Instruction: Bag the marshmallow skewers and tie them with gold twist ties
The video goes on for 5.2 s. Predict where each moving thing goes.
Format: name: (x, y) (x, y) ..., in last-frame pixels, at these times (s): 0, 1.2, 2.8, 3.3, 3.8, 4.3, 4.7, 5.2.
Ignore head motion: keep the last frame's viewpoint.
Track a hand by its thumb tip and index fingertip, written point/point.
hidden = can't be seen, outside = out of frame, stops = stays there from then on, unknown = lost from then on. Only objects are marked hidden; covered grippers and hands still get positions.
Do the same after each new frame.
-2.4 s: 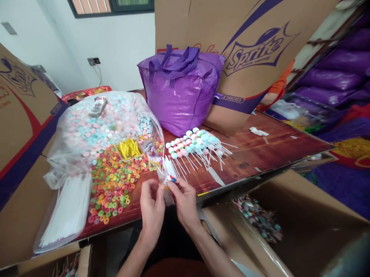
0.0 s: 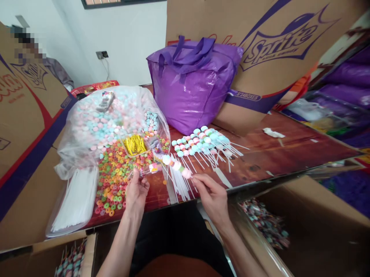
clear printed candy bag: (148, 169) (148, 178) (150, 169) (152, 169) (145, 170) (143, 177) (108, 171) (117, 170)
pastel marshmallow skewer: (177, 166) (171, 185) (164, 180) (162, 178) (147, 171) (140, 175) (108, 171) (116, 170)
left hand: (138, 167)/(138, 172) (135, 167)/(137, 172) (154, 168)/(153, 168) (155, 169)/(158, 169) (153, 173)/(156, 172) (151, 180)/(154, 178) (116, 179)/(121, 181) (120, 178)/(122, 186)
right hand: (195, 179)/(191, 180) (189, 191)/(188, 195) (183, 190)/(178, 191) unknown

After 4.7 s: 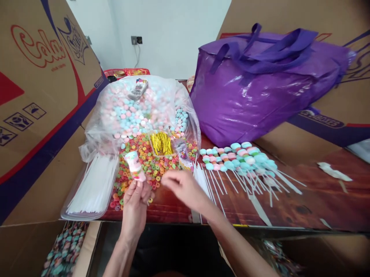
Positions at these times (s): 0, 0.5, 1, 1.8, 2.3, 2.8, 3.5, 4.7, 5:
clear printed candy bag: (135, 168) (142, 168) (147, 167) (187, 185) (197, 194) (203, 189) (198, 187) outside hidden
pastel marshmallow skewer: (135, 168) (142, 167) (147, 166) (187, 185) (197, 194) (203, 189) (198, 187) outside hidden
gold twist tie: hidden hidden (169, 139) (184, 202) (194, 218) (192, 206) (193, 206) outside hidden
left hand: (144, 181)/(146, 183) (144, 178)/(144, 187) (152, 178)/(149, 181) (184, 201)/(178, 205) (199, 217)/(191, 214) (197, 208)/(193, 202) (199, 208)/(193, 207) (197, 166)/(199, 163) (196, 164)/(196, 166)
right hand: (164, 176)/(165, 187) (167, 150)/(164, 153) (171, 142)/(173, 140) (186, 200)/(184, 206) (193, 210)/(194, 213) (195, 205)/(199, 215) (199, 214)/(189, 210) (318, 273)/(293, 258) (254, 227)/(246, 222)

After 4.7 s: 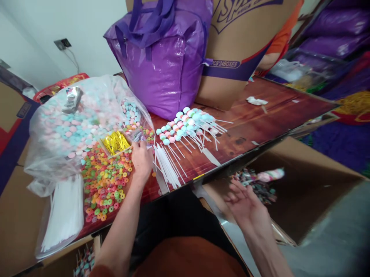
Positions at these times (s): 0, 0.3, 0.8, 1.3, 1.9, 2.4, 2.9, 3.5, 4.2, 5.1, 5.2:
clear printed candy bag: hidden (146, 145) (152, 177) (144, 178) (135, 172) (134, 170) (134, 175) (134, 172) (134, 170) stops
pastel marshmallow skewer: (168, 135) (168, 135) (168, 135) (168, 135) (168, 135) (160, 169) (158, 179) (154, 178) (153, 178) (149, 180) (149, 179)
left hand: (152, 149)/(153, 146) (148, 148)/(149, 150) (141, 176)/(148, 174) (136, 174)/(135, 176) (124, 168)/(124, 171) (123, 168)/(125, 171) (122, 169)/(125, 173) (129, 171)/(135, 170) (136, 170)/(140, 170) stops
right hand: (243, 183)/(233, 182) (194, 176)/(192, 175) (150, 177)/(153, 183) (160, 173)/(168, 186) (175, 147)/(174, 149) (183, 179)/(181, 183) (184, 184)/(180, 187) (176, 186)/(175, 190) (172, 189)/(172, 196) (164, 193)/(167, 203) (164, 191)/(166, 202)

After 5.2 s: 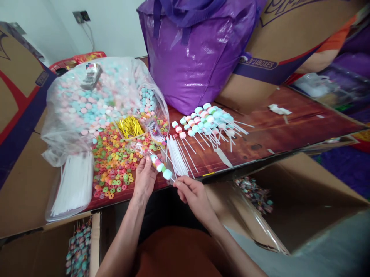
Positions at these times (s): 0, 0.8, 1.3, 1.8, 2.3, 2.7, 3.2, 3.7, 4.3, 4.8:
clear printed candy bag: (147, 155) (148, 158) (151, 157) (148, 159) (151, 163) (155, 160) (146, 159) (114, 162) (100, 159) (108, 158)
pastel marshmallow skewer: (160, 167) (159, 166) (160, 166) (156, 167) (154, 165) (154, 159) (143, 156) (111, 161) (98, 158) (106, 157)
left hand: (151, 156)/(153, 156) (152, 157)/(153, 159) (157, 159)/(160, 161) (152, 157)/(155, 158) (152, 157)/(156, 160) (160, 160)/(164, 163) (154, 162)/(158, 161) (124, 171)/(129, 166) (109, 169)/(111, 173) (111, 170)/(111, 172)
right hand: (176, 181)/(176, 191) (178, 180)/(173, 185) (173, 182)/(173, 191) (172, 182)/(171, 191) (169, 177)/(168, 187) (166, 174)/(164, 181) (161, 177)/(164, 188) (130, 169)/(136, 184) (131, 127)/(129, 126) (128, 118)/(126, 115)

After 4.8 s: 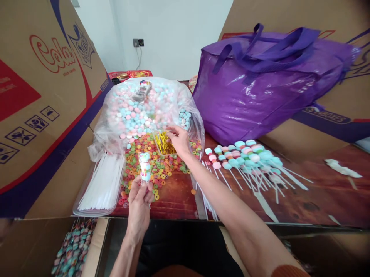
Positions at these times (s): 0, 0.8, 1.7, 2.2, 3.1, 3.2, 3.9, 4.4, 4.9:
clear printed candy bag: (145, 168) (180, 169) (193, 182) (189, 183) (283, 224) (352, 256) hidden hidden hidden
pastel marshmallow skewer: (145, 167) (180, 169) (193, 182) (189, 183) (283, 223) (356, 256) hidden hidden hidden
gold twist tie: (167, 132) (179, 185) (186, 200) (187, 203) (276, 248) (316, 260) hidden hidden hidden
clear printed candy bag: hidden hidden hidden hidden hidden hidden (222, 187) (200, 191) (195, 190)
left hand: (147, 182)/(144, 183) (180, 186)/(175, 187) (186, 198)/(186, 201) (188, 202)/(185, 203) (234, 215)/(233, 215) (217, 188)/(218, 186) (219, 184)/(218, 186) (207, 190)/(199, 189) (195, 184)/(187, 192)
right hand: (168, 133)/(166, 129) (185, 185)/(182, 185) (186, 201)/(191, 208) (194, 206)/(186, 205) (282, 253)/(268, 248) (317, 260)/(292, 250) (230, 198)/(224, 197) (218, 199)/(221, 214) (217, 192)/(219, 210)

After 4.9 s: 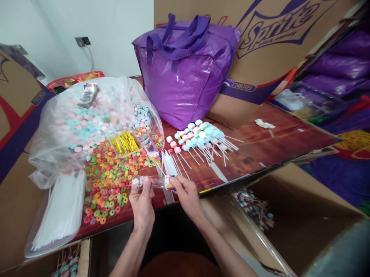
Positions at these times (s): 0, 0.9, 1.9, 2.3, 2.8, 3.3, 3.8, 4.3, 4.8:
clear printed candy bag: (153, 182) (140, 173) (138, 177) (140, 174) (150, 181) (139, 178) (99, 183) (103, 177) (101, 178)
pastel marshmallow skewer: (173, 145) (169, 174) (153, 185) (153, 186) (150, 180) (136, 176) (101, 182) (106, 176) (106, 176)
left hand: (149, 177)/(147, 186) (133, 169)/(133, 174) (143, 176)/(145, 175) (152, 179)/(154, 180) (157, 184)/(159, 185) (152, 185)/(156, 185) (110, 191)/(114, 185) (102, 190)/(110, 193) (106, 191)/(106, 194)
right hand: (172, 177)/(178, 191) (190, 187)/(186, 189) (173, 199)/(170, 205) (167, 199)/(168, 209) (162, 191)/(164, 202) (157, 194)/(156, 201) (122, 194)/(128, 205) (127, 149)/(126, 149) (131, 141)/(128, 144)

